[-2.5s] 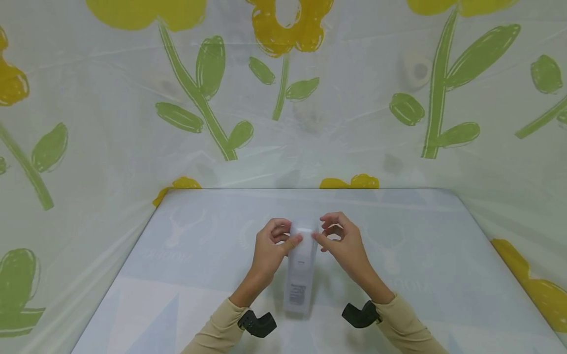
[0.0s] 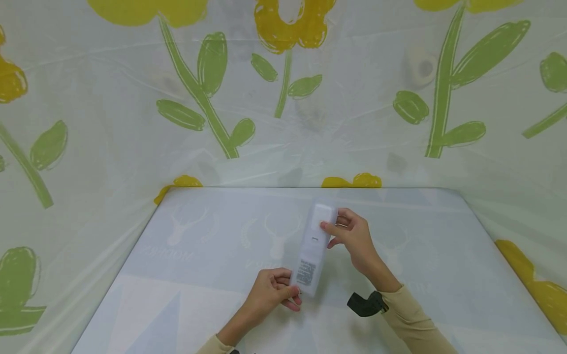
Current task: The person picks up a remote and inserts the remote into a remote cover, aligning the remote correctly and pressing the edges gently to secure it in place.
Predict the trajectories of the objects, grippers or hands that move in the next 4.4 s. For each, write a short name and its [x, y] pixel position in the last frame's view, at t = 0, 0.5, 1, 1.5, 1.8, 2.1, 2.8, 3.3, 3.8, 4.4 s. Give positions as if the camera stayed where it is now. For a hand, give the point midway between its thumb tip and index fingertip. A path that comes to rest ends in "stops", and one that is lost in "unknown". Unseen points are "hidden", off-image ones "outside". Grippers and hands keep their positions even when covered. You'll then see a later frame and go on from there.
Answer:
white remote in translucent cover: [314, 249] [314, 245] [313, 245] [311, 244] [310, 241] [309, 238] [310, 238] [308, 244] [305, 248] [302, 252]
left hand: [300, 287] [299, 287] [299, 288] [299, 286] [298, 277] [296, 262] [288, 241] [287, 238] [281, 236] [280, 232]
right hand: [323, 219] [322, 215] [320, 218] [317, 224] [316, 226] [313, 234] [314, 242] [313, 246] [313, 252] [310, 261]

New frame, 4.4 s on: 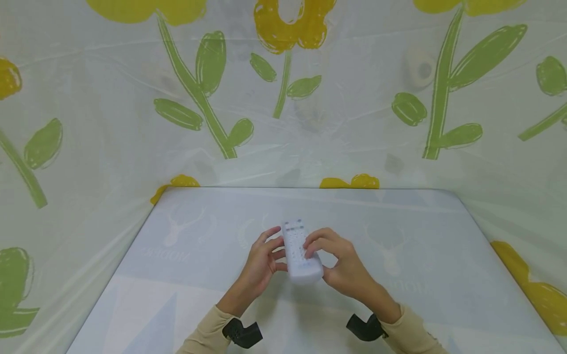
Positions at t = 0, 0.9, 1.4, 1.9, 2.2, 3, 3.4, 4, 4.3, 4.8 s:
white remote in translucent cover: [301, 253] [300, 253] [304, 256] [304, 252] [306, 247] [309, 242] [310, 242] [310, 245] [310, 248] [309, 251]
left hand: [278, 233] [280, 230] [286, 231] [286, 230] [290, 227] [295, 224] [297, 226] [298, 229] [298, 232] [299, 236]
right hand: [309, 262] [311, 256] [312, 238] [310, 235] [312, 232] [316, 227] [316, 228] [316, 232] [315, 235] [315, 240]

